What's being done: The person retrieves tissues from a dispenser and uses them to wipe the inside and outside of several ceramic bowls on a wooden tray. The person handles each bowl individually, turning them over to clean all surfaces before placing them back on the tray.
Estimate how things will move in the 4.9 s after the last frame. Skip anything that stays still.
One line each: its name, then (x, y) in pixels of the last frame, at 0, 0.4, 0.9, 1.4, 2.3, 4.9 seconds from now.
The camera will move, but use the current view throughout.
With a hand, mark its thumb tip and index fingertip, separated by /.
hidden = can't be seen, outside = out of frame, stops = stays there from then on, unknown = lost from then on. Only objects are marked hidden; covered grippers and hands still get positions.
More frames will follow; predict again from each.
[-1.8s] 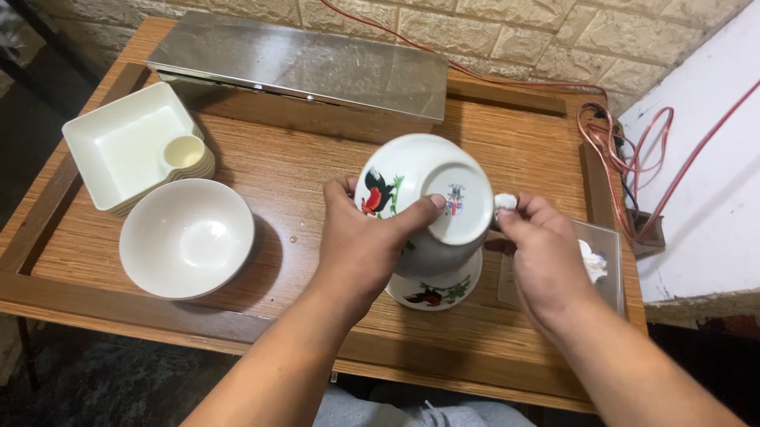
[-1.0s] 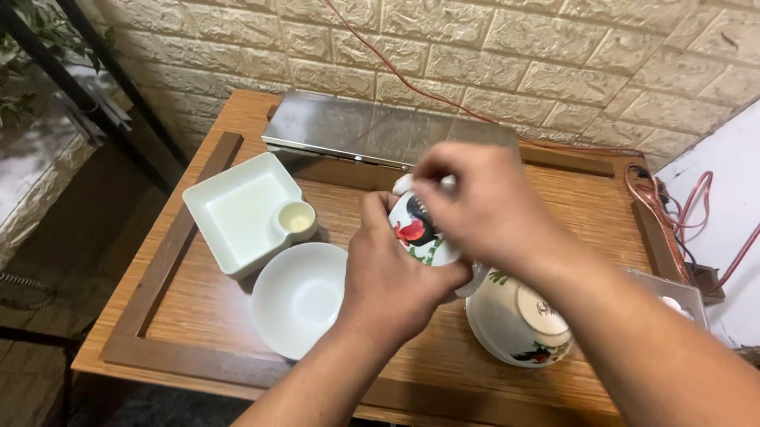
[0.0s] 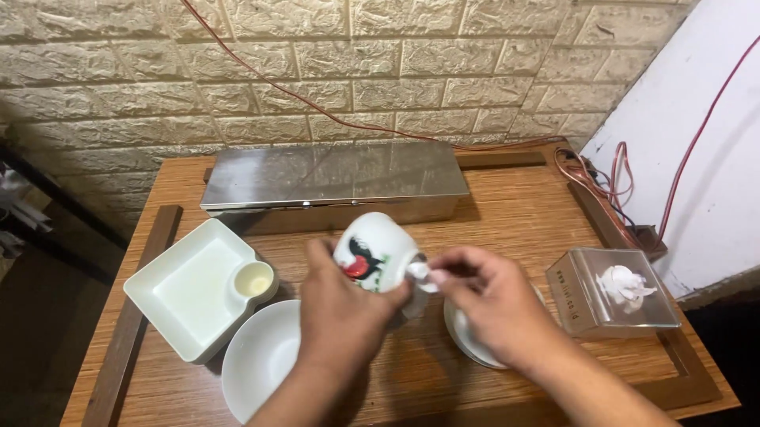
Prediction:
white ceramic rooster bowl: (380, 259) (327, 295) (269, 335) (338, 374) (379, 375) (287, 247)
small crumpled tissue wad: (423, 276) (390, 344) stops
larger white tissue: (625, 287) (598, 268) (608, 248) (607, 240) (584, 250) (619, 248)
left hand: (414, 284)/(345, 245) (330, 270)/(283, 283) (234, 341)/(228, 310) (318, 387)/(290, 361) (358, 388)/(333, 356) (300, 259)/(254, 228)
right hand: (424, 284)/(418, 281) (583, 276)/(607, 246) (621, 214)/(616, 221) (601, 232)/(581, 231) (599, 215)/(588, 224) (623, 270)/(617, 254)

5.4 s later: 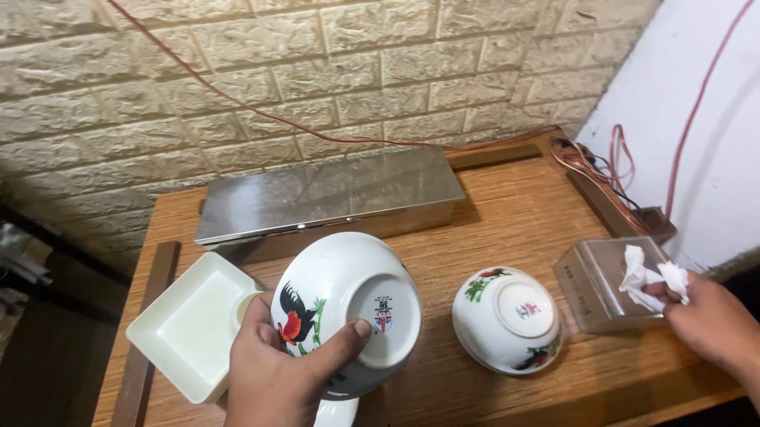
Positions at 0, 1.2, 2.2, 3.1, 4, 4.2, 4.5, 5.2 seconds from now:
white ceramic rooster bowl: (347, 313) (398, 297) (491, 395) (485, 382) (483, 369) (478, 368) (473, 362) (449, 396)
larger white tissue: (663, 282) (617, 250) (626, 221) (593, 204) (585, 209) (617, 179) (660, 156) (538, 212)
left hand: (360, 330)/(315, 292) (415, 305)/(361, 284) (456, 374)/(431, 380) (457, 354)/(434, 371) (462, 341)/(433, 360) (457, 338)/(429, 358) (454, 339)/(425, 349) outside/(401, 359)
right hand: (666, 305)/(650, 292) (597, 268)/(622, 246) (624, 210)/(599, 213) (589, 215)/(581, 217) (590, 222)/(586, 225) (613, 199)/(605, 202) (643, 172)/(626, 178) (541, 213)/(524, 229)

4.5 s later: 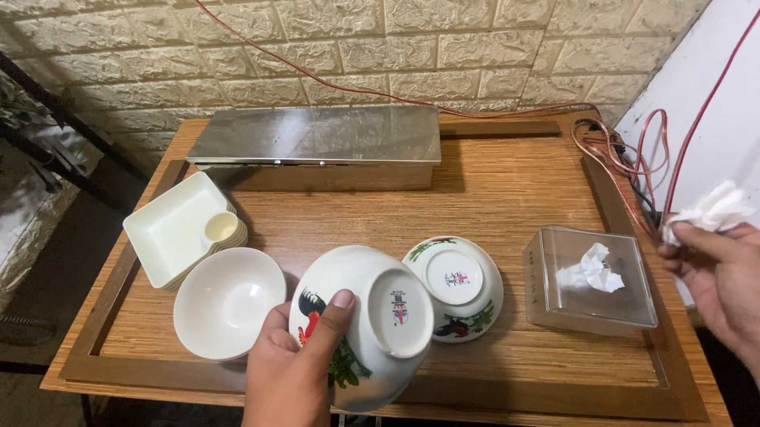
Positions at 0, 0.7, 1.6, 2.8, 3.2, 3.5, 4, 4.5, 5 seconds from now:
white ceramic rooster bowl: (361, 326) (265, 315) (172, 282) (200, 325) (198, 312) (203, 319) (183, 312) (177, 306) (200, 314)
larger white tissue: (712, 211) (468, 210) hidden (251, 261) (275, 312) (256, 277) (281, 304) (245, 327) (254, 329)
left hand: (342, 296)/(333, 301) (201, 316)/(252, 275) (145, 265)/(197, 249) (108, 288)/(196, 255) (97, 275)/(178, 250) (100, 279)/(185, 253) (95, 275)/(178, 253) (94, 272)/(172, 251) (129, 275)/(196, 262)
right hand: (682, 224)/(661, 226) (465, 210)/(456, 225) (134, 301)/(176, 238) (246, 262)/(264, 258) (273, 311)/(285, 296) (249, 284)/(267, 268) (264, 307)/(275, 299) (239, 324)/(254, 311) (250, 328)/(263, 321)

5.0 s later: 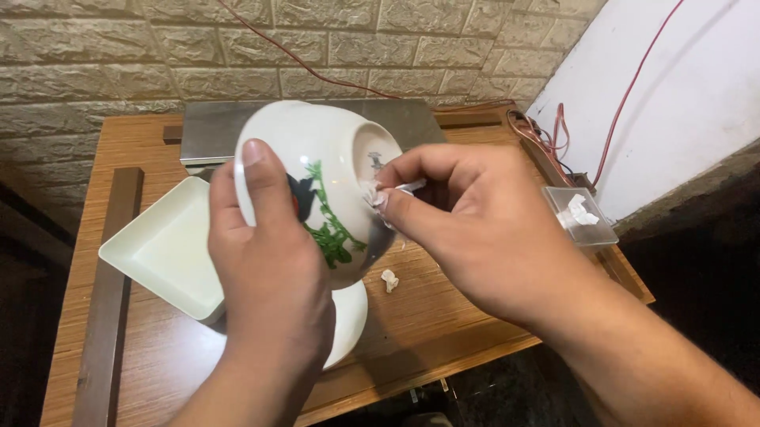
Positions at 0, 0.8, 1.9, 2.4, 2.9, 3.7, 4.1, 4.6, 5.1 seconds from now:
white ceramic rooster bowl: (318, 190) (326, 204) (321, 165) (338, 166) (337, 144) (324, 165) (361, 187) (321, 173) (390, 178)
larger white tissue: (378, 196) (315, 175) hidden (417, 114) (382, 74) (396, 158) (405, 92) (423, 143) (495, 108)
left hand: (242, 145)/(281, 142) (244, 155)/(298, 150) (248, 115)/(297, 128) (271, 131)/(308, 150) (267, 111)/(309, 131) (207, 134)/(256, 116) (262, 131)/(307, 136) (218, 136)/(276, 118) (275, 117)/(347, 106)
right hand: (383, 190)/(379, 190) (342, 141)/(336, 126) (355, 212)/(352, 200) (399, 116)/(398, 111) (391, 69)/(394, 65) (409, 171)/(417, 168) (426, 106)/(422, 102) (417, 174)/(410, 164) (529, 105)/(526, 103)

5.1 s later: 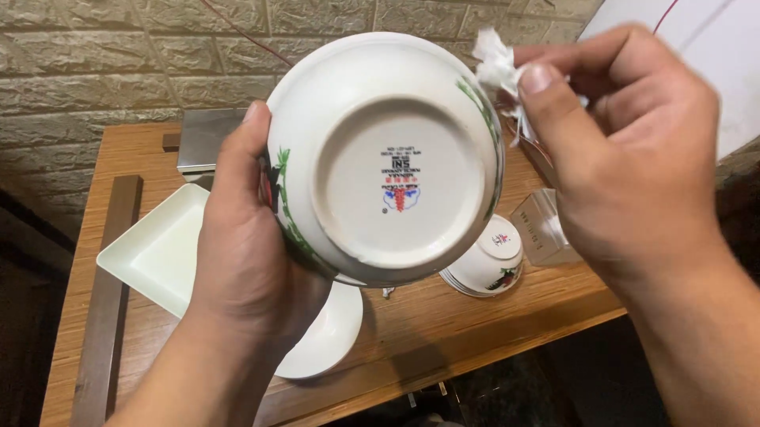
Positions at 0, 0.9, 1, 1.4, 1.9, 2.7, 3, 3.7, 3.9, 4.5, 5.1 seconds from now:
white ceramic rooster bowl: (384, 160) (383, 157) (369, 129) (541, 141) (726, 170) outside outside outside (752, 398) (349, 136) outside
larger white tissue: (499, 69) (499, 114) (505, 111) (593, 12) outside outside hidden hidden hidden (401, 173) outside
left hand: (247, 102)/(329, 83) (253, 112)/(333, 85) (232, 105)/(317, 70) (357, 147)/(369, 156) (549, 46)/(679, 81) unknown
right hand: (538, 62)/(535, 60) (513, 122)/(491, 115) (522, 121)/(485, 113) (651, 14)/(624, 9) outside outside outside (729, 352)/(712, 333) outside (420, 185)/(400, 184) (103, 24)/(104, 32)

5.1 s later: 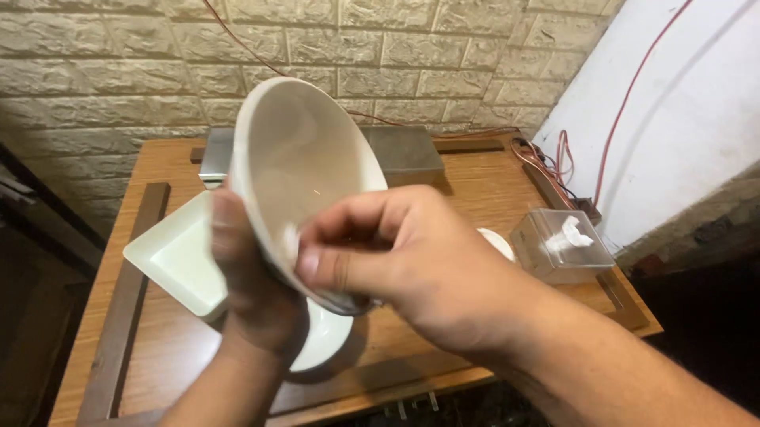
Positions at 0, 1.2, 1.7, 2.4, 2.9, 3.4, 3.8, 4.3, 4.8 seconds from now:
white ceramic rooster bowl: (306, 187) (324, 231) (347, 260) (319, 241) (341, 269) (291, 262) (321, 243) (397, 293) (472, 373)
larger white tissue: (291, 243) (278, 241) (346, 225) (336, 220) (329, 216) (256, 242) (274, 169) (431, 295) (409, 293)
left hand: (224, 205)/(304, 145) (234, 210)/(348, 214) (259, 213)/(346, 186) (251, 226)/(335, 203) (258, 246)/(318, 220) (191, 239)/(313, 218) (192, 211)/(311, 176) (273, 275)/(376, 212) (330, 336)/(438, 259)
right hand: (319, 270)/(308, 264) (295, 275)/(291, 268) (343, 229)/(340, 226) (349, 270)/(334, 262) (325, 225)/(321, 213) (294, 268)/(279, 263) (272, 220)/(262, 223) (453, 288)/(440, 275) (407, 282)/(393, 286)

